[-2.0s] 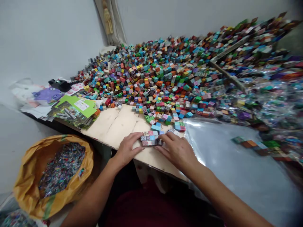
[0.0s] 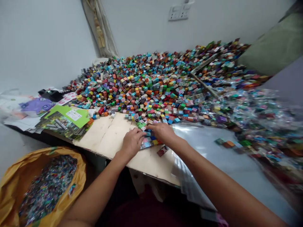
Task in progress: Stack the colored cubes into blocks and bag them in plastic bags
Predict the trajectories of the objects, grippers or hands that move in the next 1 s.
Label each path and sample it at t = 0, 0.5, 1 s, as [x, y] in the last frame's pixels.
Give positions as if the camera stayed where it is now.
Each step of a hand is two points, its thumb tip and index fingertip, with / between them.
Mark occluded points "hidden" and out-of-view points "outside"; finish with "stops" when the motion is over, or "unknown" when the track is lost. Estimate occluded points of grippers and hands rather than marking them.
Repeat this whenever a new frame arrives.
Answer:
multicolored cube row with blue end: [151, 143] [150, 145] [145, 146]
left hand: [143, 137]/[147, 134] [134, 135]/[138, 132] [139, 154]/[138, 139]
right hand: [155, 130]/[148, 129] [151, 131]/[147, 129] [151, 139]/[147, 135]

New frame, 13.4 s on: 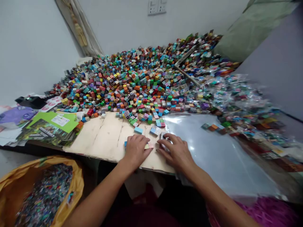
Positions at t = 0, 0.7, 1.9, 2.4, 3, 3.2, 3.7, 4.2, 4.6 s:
multicolored cube row with blue end: [139, 145] [138, 149] [134, 150] [136, 149] [131, 148] [127, 149] [130, 147] stops
light blue cube pair: [139, 131] [139, 131] [139, 130] [151, 148] [145, 148] [142, 148] [141, 147] [143, 146] [140, 146]
brown and pink cube pair: [159, 145] [152, 147] hidden hidden hidden hidden hidden hidden hidden
pale blue and gray cube cluster: [155, 131] [155, 131] hidden hidden [156, 130] [152, 133] [148, 146] stops
left hand: [151, 148]/[149, 142] [149, 154]/[148, 143] [148, 154]/[147, 147] [146, 151]/[146, 142] [146, 153]/[146, 142] [143, 153]/[143, 142] [141, 153]/[141, 141] [144, 152]/[144, 141] [151, 154]/[149, 140]
right hand: [160, 148]/[158, 142] [153, 145]/[149, 144] [145, 131]/[140, 129] [153, 144]/[151, 140] [159, 136]/[157, 127] [154, 138]/[152, 130] [150, 150]/[142, 139] [163, 152]/[153, 139] [158, 151]/[152, 141]

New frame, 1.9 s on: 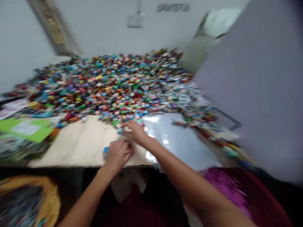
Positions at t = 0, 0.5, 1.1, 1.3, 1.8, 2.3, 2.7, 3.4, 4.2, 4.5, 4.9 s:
multicolored cube row with blue end: [117, 151] [119, 149] [114, 150] [110, 151] [113, 148] [116, 148] [114, 148] [111, 149] stops
light blue cube pair: [121, 131] [133, 146] [128, 147] [124, 147] [123, 147] [126, 146] [123, 146] [119, 147] stops
pale blue and gray cube cluster: hidden hidden [136, 130] [133, 133] [130, 144] [133, 144] [132, 145] [125, 146] stops
left hand: [130, 152]/[129, 146] [128, 150]/[127, 142] [129, 152]/[128, 141] [126, 152]/[125, 141] [124, 152]/[124, 141] [127, 151]/[126, 140] [132, 152]/[131, 139] [97, 155]/[93, 142] [91, 160]/[92, 146] stops
right hand: [126, 131]/[121, 129] [134, 142]/[132, 139] [139, 134]/[137, 127] [135, 137]/[132, 130] [132, 148]/[124, 139] [143, 148]/[134, 138] [138, 148]/[133, 140] [136, 148]/[129, 138] [130, 150]/[124, 140] [130, 149]/[125, 142] [128, 149]/[123, 138]

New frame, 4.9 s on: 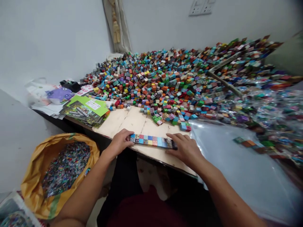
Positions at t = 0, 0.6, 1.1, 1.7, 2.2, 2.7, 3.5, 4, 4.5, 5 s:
multicolored cube row with blue end: [152, 141] [151, 139] [147, 136] [133, 121] stops
green and pink cube row: hidden hidden hidden [158, 119] [165, 129] [166, 140] [167, 147] stops
light blue cube pair: [160, 142] [158, 140] [153, 136] [138, 122] stops
pale blue and gray cube cluster: [167, 143] [166, 141] [160, 137] [145, 123] stops
left hand: [132, 142]/[135, 133] [132, 144]/[133, 132] [124, 138]/[125, 130] [123, 125]/[124, 119] [155, 138]/[158, 132] [170, 146]/[168, 133] [170, 153]/[171, 140] unknown
right hand: [168, 147]/[165, 135] [164, 144]/[163, 131] [167, 144]/[165, 132] [160, 123]/[157, 118] [164, 131]/[160, 125] [176, 142]/[169, 135] [177, 150]/[173, 144] unknown

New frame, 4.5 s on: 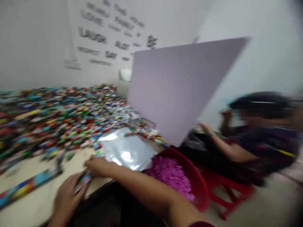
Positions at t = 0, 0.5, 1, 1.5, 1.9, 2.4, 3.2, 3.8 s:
green and pink cube row: [83, 180] [85, 178] [85, 179] [85, 178] [81, 181] [75, 183] [73, 183] [72, 185]
teal and green cube cluster: [97, 155] [97, 155] [99, 155] [91, 173] [87, 177] [80, 178] [84, 176] [83, 177]
green patterned cube: [70, 155] [70, 155] [70, 155] [70, 155] [70, 155] [90, 166] [90, 171] hidden
left hand: [89, 178]/[88, 172] [87, 183]/[86, 172] [92, 180]/[88, 170] [91, 181]/[86, 167] [89, 180]/[88, 172] [83, 181]/[82, 172] [86, 181]/[85, 169] [85, 181]/[85, 171]
right hand: [93, 179]/[89, 172] [93, 178]/[84, 169] [102, 160]/[97, 153] [98, 175]/[88, 168] [83, 155]/[77, 153] [92, 167]/[85, 166] [93, 170]/[86, 166] [90, 157]/[87, 157]

